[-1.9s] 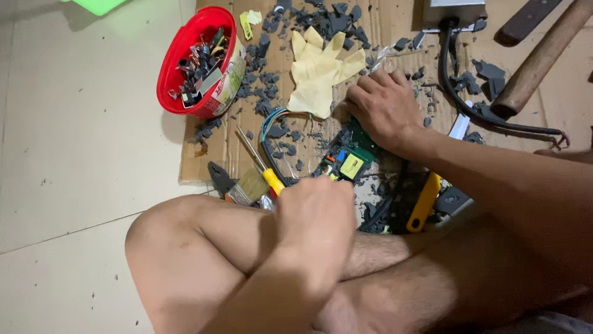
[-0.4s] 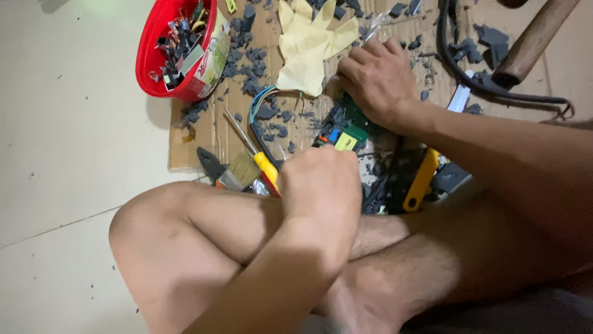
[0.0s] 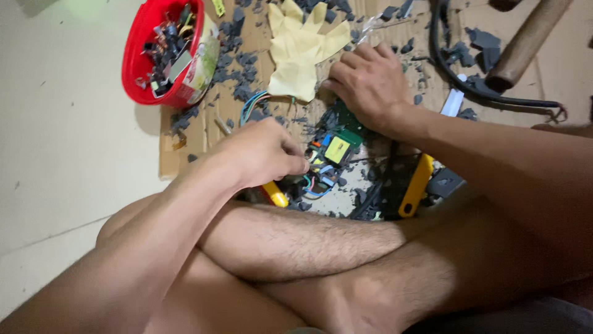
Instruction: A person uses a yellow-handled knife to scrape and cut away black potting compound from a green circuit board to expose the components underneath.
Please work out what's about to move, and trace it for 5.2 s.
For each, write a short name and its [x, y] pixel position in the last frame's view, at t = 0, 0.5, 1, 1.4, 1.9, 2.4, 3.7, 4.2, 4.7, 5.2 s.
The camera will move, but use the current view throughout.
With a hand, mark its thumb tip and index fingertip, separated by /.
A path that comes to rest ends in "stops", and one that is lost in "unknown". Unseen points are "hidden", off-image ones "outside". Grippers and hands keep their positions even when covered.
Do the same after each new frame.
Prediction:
small metal hand tool with brown handle: [309, 165] [309, 165] [309, 166] [308, 164] [307, 162] [305, 160] [311, 184] [294, 189] [291, 189] [290, 178]
small pale blue component: [327, 182] [327, 182] [327, 182] [327, 182] [327, 182] [327, 182] hidden hidden hidden [337, 165]
left hand: [308, 170]/[307, 172] [303, 181]/[315, 186] [302, 172]/[303, 171] [295, 168]/[289, 164] [308, 162]/[293, 167] [302, 167]/[300, 172] [313, 194]/[308, 201] [300, 196]/[300, 190] [303, 195]/[303, 192] [299, 185]/[301, 179]
right hand: [324, 87]/[338, 80] [329, 83]/[338, 79] [325, 84]/[341, 81] [326, 85]/[340, 80] [326, 83]/[339, 78] [325, 84]/[340, 80] [330, 84]/[338, 77] [339, 163]/[359, 167] [333, 177]/[345, 195] [334, 178]/[333, 164]

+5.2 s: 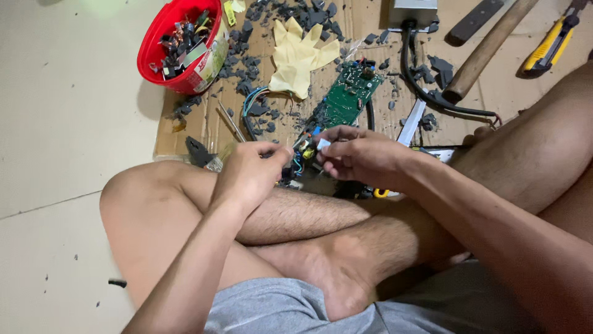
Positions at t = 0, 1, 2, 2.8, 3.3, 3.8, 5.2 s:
small metal hand tool with brown handle: [283, 151] [236, 128] [297, 156] [306, 131] [302, 141] [304, 138] hidden
left hand: [291, 155]/[292, 156] [234, 127]/[244, 144] [302, 161]/[298, 166] [301, 144]/[301, 143] [301, 150]/[299, 155] [304, 142]/[309, 147] [307, 147]/[302, 135]
right hand: [320, 156]/[319, 147] [237, 70]/[240, 84] [340, 134]/[335, 89] [337, 139]/[339, 79] [337, 125]/[338, 89] [326, 155]/[336, 135] [339, 138]/[319, 85]

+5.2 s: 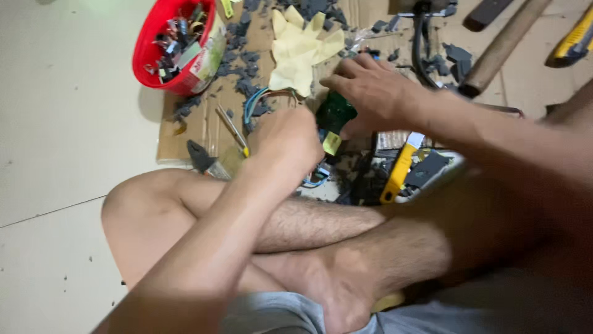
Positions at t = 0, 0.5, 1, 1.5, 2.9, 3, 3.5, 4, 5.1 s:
green circuit board: [340, 113] [361, 131] [369, 132] [363, 133] [357, 125] [357, 127] [359, 132] [356, 125] [355, 125]
small metal hand tool with brown handle: hidden hidden hidden hidden hidden [323, 153] [318, 153] [305, 152] hidden
left hand: [307, 154]/[302, 139] [313, 159]/[324, 170] [335, 169]/[330, 173] [321, 167]/[320, 166] [343, 161]/[342, 164] [341, 176]/[327, 153] [313, 165]/[318, 170] [302, 147]/[306, 149] [308, 148]/[306, 142]
right hand: [343, 140]/[321, 82] [350, 156]/[350, 112] [355, 156]/[361, 118] [366, 157]/[360, 113] [359, 154]/[344, 98] [359, 156]/[344, 96] [360, 161]/[344, 97] [356, 153]/[362, 112] [355, 151]/[361, 113]

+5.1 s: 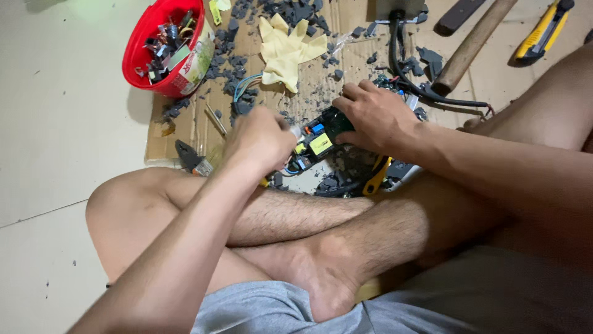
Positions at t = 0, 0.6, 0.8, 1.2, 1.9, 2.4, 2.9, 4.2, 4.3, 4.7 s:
small metal hand tool with brown handle: hidden hidden [275, 143] hidden hidden [290, 139] [292, 128] [288, 143] [289, 142] [298, 136]
left hand: [291, 142]/[290, 138] [291, 129]/[292, 132] [284, 143]/[280, 144] [308, 122]/[305, 124] [301, 143]/[290, 144] [295, 141]/[290, 147] [296, 127]/[293, 133] [298, 143]/[301, 148] [300, 144]/[303, 152] [306, 151]/[309, 162]

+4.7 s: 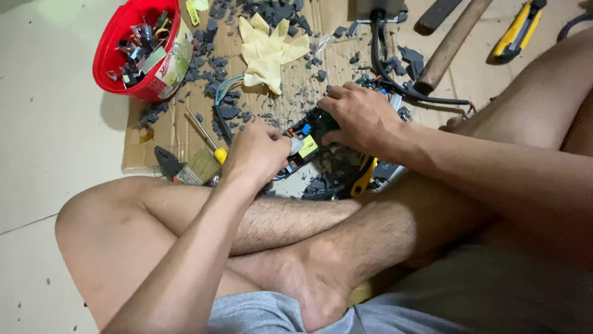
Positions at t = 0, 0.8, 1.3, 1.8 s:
small metal hand tool with brown handle: [281, 138] [294, 134] [269, 142] [277, 146]
left hand: [290, 153]/[293, 164] [288, 148]/[287, 156] [278, 145]/[282, 162] [294, 149]/[284, 157]
right hand: [322, 149]/[325, 112] [325, 135]/[323, 111] [338, 134]/[325, 111] [337, 130]/[326, 110]

